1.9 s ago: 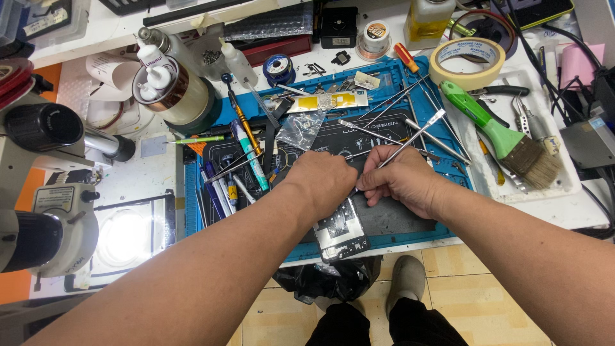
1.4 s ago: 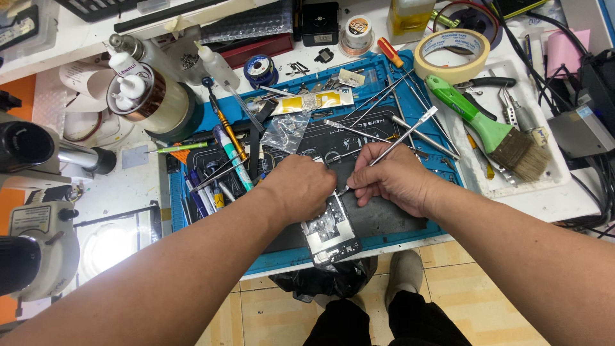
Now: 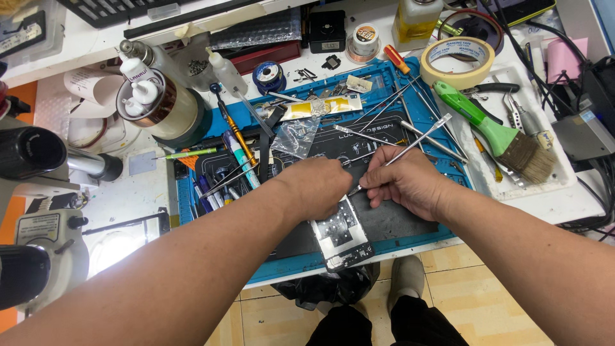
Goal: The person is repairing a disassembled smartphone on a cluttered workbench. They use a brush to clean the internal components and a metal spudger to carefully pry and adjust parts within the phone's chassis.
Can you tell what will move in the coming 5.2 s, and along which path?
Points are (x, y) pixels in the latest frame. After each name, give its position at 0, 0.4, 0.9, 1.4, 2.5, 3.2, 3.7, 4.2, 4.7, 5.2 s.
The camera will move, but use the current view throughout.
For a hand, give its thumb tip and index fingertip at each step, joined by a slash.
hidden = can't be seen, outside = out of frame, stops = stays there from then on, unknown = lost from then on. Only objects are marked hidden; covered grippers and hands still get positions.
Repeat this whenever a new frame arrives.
left hand: (326, 204)/(327, 196) (331, 210)/(333, 194) (316, 204)/(323, 185) (327, 199)/(333, 195) (325, 207)/(328, 189) (326, 211)/(335, 197) (331, 218)/(329, 190) (324, 214)/(327, 191) (319, 203)/(325, 189) (330, 209)/(333, 200)

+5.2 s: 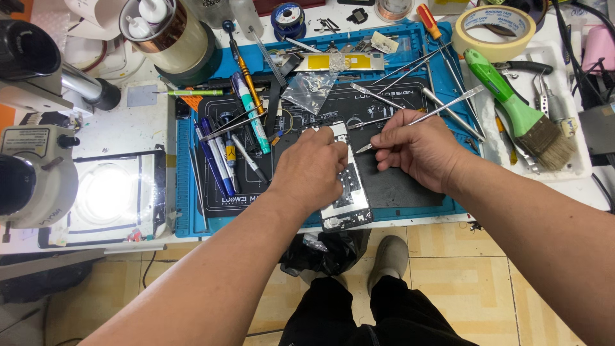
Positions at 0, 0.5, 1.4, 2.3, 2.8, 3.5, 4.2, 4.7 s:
metal spudger with blade tip: (420, 119) (419, 118) (417, 108) (425, 105) (414, 116) (410, 122) stops
left hand: (335, 174)/(340, 166) (302, 144)/(303, 153) (295, 151)/(302, 156) (297, 158)/(289, 169) (300, 157)/(287, 165) (300, 165)/(288, 163) (337, 177)/(305, 177) (339, 177)/(307, 177)
right hand: (377, 135)/(386, 130) (375, 138)/(381, 134) (376, 130)/(382, 120) (387, 143)/(391, 142) (361, 142)/(369, 141) (355, 148)/(364, 144) (351, 149)/(362, 145) (350, 151)/(362, 147)

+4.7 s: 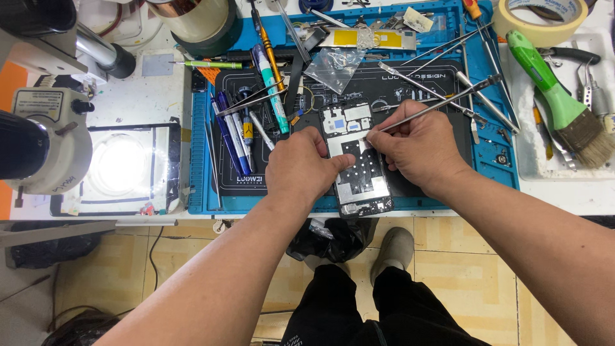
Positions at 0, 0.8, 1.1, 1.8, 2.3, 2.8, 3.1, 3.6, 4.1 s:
disassembled smartphone chassis: (357, 161) (356, 160) (356, 161) (355, 159) (351, 158) (350, 153) (343, 158) (349, 163) (348, 163)
metal spudger with blade tip: (432, 109) (434, 111) (432, 112) (423, 99) (421, 104) (425, 105) (452, 113) (419, 144) (417, 143)
left hand: (354, 164)/(320, 162) (353, 164)/(319, 162) (353, 165)/(319, 163) (352, 163)/(319, 160) (347, 161)/(315, 152) (344, 157)/(315, 141) (339, 162)/(311, 148) (343, 167)/(316, 155) (346, 166)/(317, 155)
right hand: (368, 137)/(380, 133) (371, 135)/(381, 133) (368, 137)/(380, 136) (366, 135)/(379, 128) (424, 87)/(420, 99) (452, 83)/(442, 91) (441, 80)/(425, 85) (374, 146)/(387, 150) (372, 149)/(386, 148)

